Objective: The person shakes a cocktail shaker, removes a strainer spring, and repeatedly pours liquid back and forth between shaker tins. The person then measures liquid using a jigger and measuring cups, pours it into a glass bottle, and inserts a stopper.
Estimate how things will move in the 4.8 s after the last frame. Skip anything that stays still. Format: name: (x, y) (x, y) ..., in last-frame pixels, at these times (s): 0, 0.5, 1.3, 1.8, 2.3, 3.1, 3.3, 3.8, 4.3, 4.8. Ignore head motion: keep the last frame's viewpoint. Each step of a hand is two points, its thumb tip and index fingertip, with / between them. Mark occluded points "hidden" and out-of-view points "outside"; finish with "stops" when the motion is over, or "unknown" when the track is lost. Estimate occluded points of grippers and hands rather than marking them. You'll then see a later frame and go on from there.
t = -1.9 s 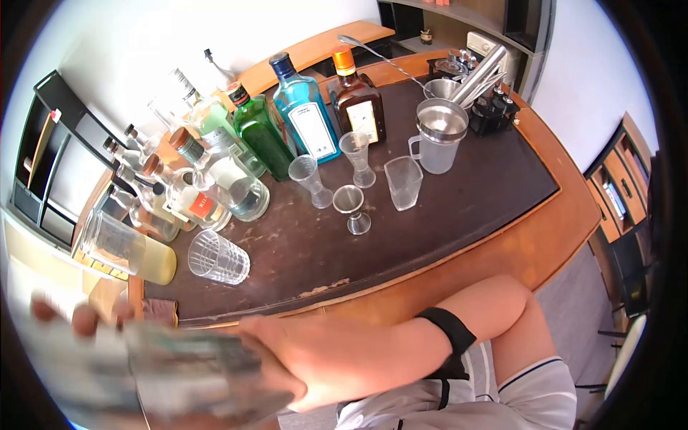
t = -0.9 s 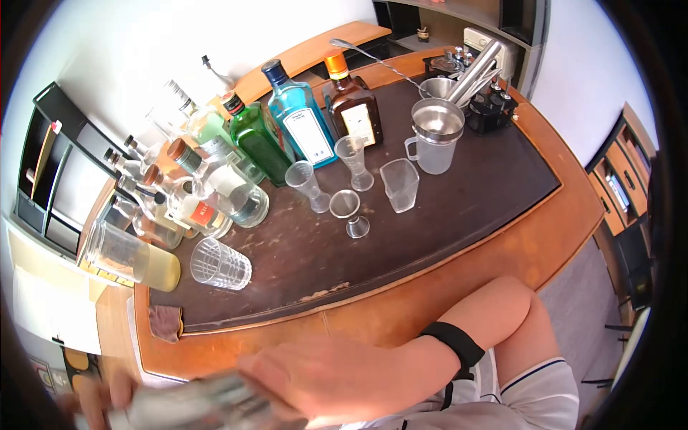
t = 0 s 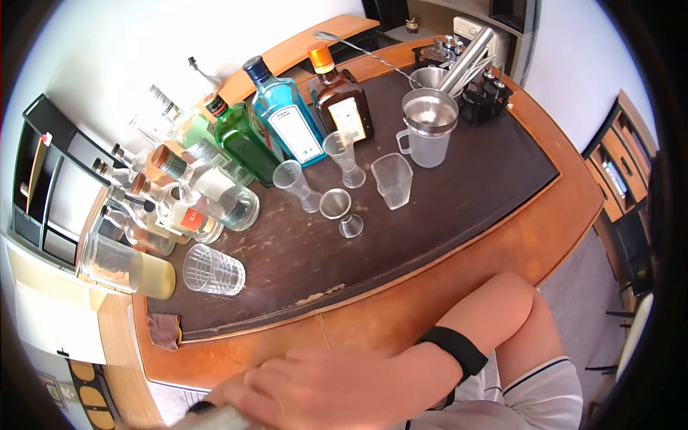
stainless steel cocktail shaker: (215, 421) (140, 359) (157, 390) (210, 419) (218, 417) (166, 406) (140, 381) (208, 425) (141, 363) (161, 173)
left hand: (53, 362)/(43, 305) (48, 354)/(43, 294) (52, 357)/(54, 292) (49, 366)/(56, 297) unknown
right hand: (269, 416)/(231, 376) (275, 393)/(249, 350) (272, 396)/(245, 362) (290, 407)/(242, 380) (279, 406)/(239, 374) (277, 398)/(247, 371) (279, 396)/(248, 362) (289, 413)/(260, 387) (273, 400)/(233, 339) (265, 397)/(227, 296)

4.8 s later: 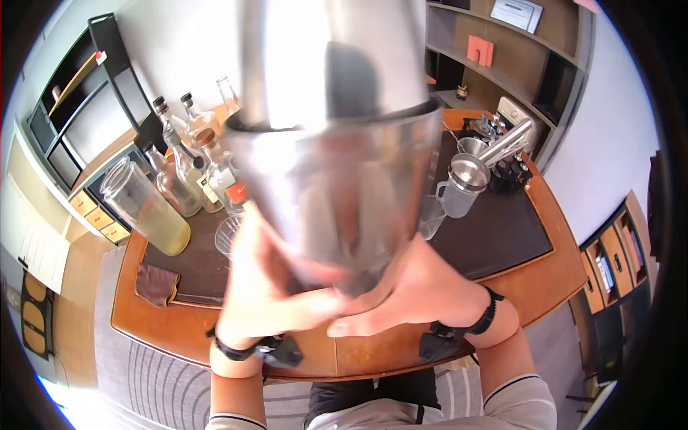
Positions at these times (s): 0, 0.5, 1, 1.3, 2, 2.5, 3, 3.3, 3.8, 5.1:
stainless steel cocktail shaker: (333, 134) (496, 221) (511, 240) (510, 246) (536, 305) (578, 343) (538, 350) (496, 290) (473, 334) (556, 346)
left hand: (325, 293)/(284, 185) (458, 339)/(427, 207) (457, 347)/(440, 214) (447, 357)/(427, 215) (481, 369)/(491, 247) (476, 390)/(507, 279) (472, 380)/(499, 273) (475, 353)/(476, 232) (476, 369)/(491, 255) (468, 373)/(488, 255)
right hand: (337, 339)/(322, 248) (624, 206)/(527, 93) (628, 191)/(539, 91) (629, 198)/(538, 95) (604, 193)/(557, 128) unknown

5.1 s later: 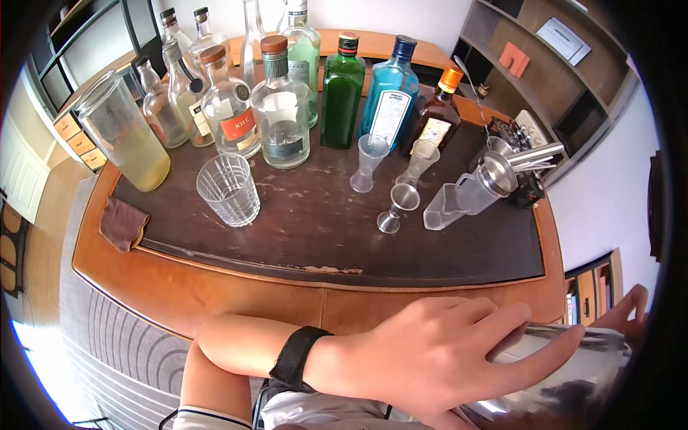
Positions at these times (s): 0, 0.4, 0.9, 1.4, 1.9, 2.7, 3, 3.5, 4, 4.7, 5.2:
stainless steel cocktail shaker: (564, 382) (576, 319) (562, 369) (563, 381) (563, 381) (563, 375) (566, 386) (571, 363) (579, 306) (558, 382) (571, 345)
left hand: (486, 398)/(564, 287) (490, 383)/(550, 255) (490, 387)/(566, 288) (483, 394)/(571, 292) (485, 393)/(572, 289) (496, 393)/(566, 267) (487, 399)/(576, 296) (493, 397)/(563, 271) (488, 382)/(553, 258) (484, 401)/(577, 298) (485, 388)/(567, 276)
right hand: (633, 264)/(638, 236) (635, 253)/(639, 224) (635, 246)/(637, 217) (619, 262)/(626, 210) (628, 225)/(627, 188) (643, 212)/(639, 198) unknown

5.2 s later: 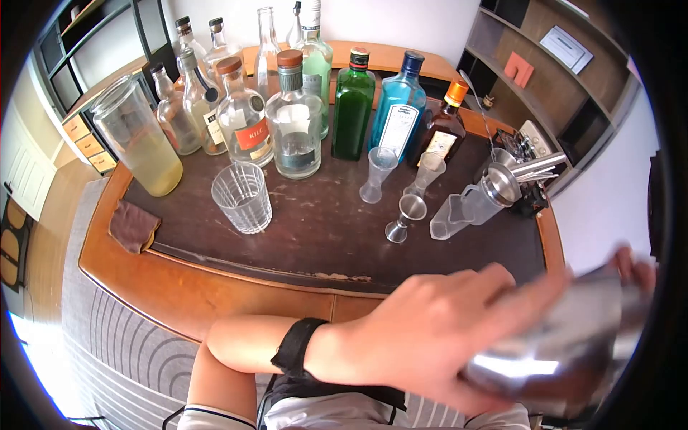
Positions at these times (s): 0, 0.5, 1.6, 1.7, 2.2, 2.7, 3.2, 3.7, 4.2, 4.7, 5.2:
stainless steel cocktail shaker: (570, 342) (577, 319) (560, 378) (577, 334) (562, 366) (556, 386) (559, 377) (564, 366) (571, 339) (572, 321) (550, 373)
left hand: (488, 386)/(563, 276) (489, 395)/(559, 270) (485, 408)/(570, 293) (486, 400)/(551, 271) (486, 401)/(559, 287) (481, 403)/(571, 300) (476, 406)/(569, 304) (488, 399)/(565, 286) (495, 394)/(553, 269) (494, 380)/(540, 248) (481, 397)/(564, 294)

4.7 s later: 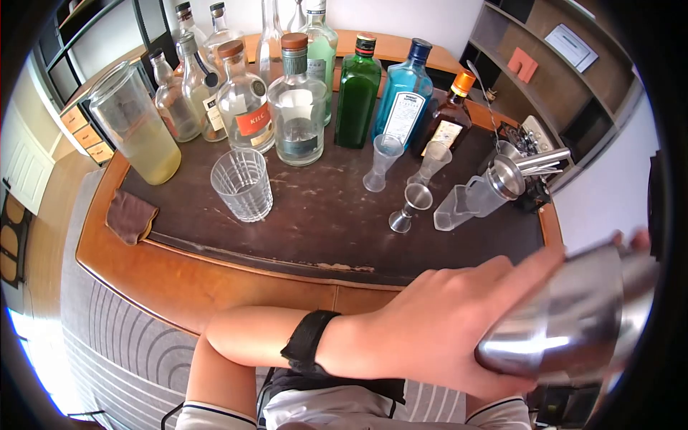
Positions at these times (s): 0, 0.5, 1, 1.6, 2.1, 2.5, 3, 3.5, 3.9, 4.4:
stainless steel cocktail shaker: (581, 317) (558, 369) (561, 376) (558, 374) (566, 365) (572, 347) (555, 377) (562, 365) (565, 360) (555, 370)
left hand: (503, 376)/(552, 242) (489, 393)/(578, 288) (500, 383)/(578, 272) (488, 397)/(589, 306) (489, 397)/(584, 292) (496, 383)/(571, 264) (485, 402)/(578, 308) (489, 406)/(572, 284) (487, 395)/(566, 269) (483, 390)/(583, 309)

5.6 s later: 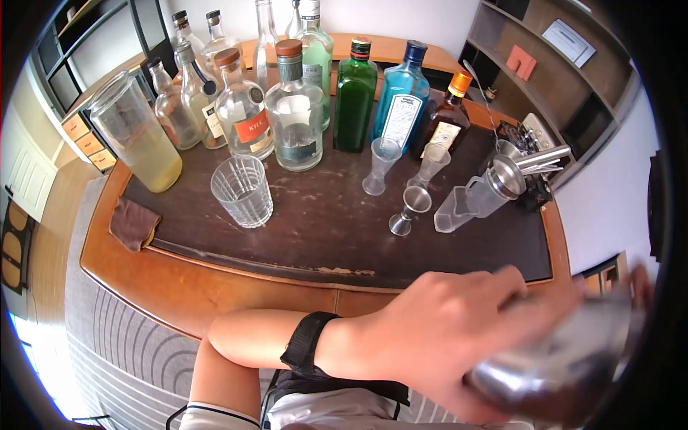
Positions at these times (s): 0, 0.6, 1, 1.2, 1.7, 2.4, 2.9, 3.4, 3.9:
stainless steel cocktail shaker: (564, 357) (580, 317) (562, 362) (576, 332) (550, 375) (583, 337) (568, 365) (595, 347) (581, 301)
left hand: (486, 396)/(568, 274) (500, 383)/(549, 236) (479, 395)/(570, 281) (486, 395)/(570, 276) (472, 397)/(581, 312) (484, 402)/(567, 291) (493, 395)/(573, 281) (501, 392)/(571, 259) (501, 375)/(560, 243)

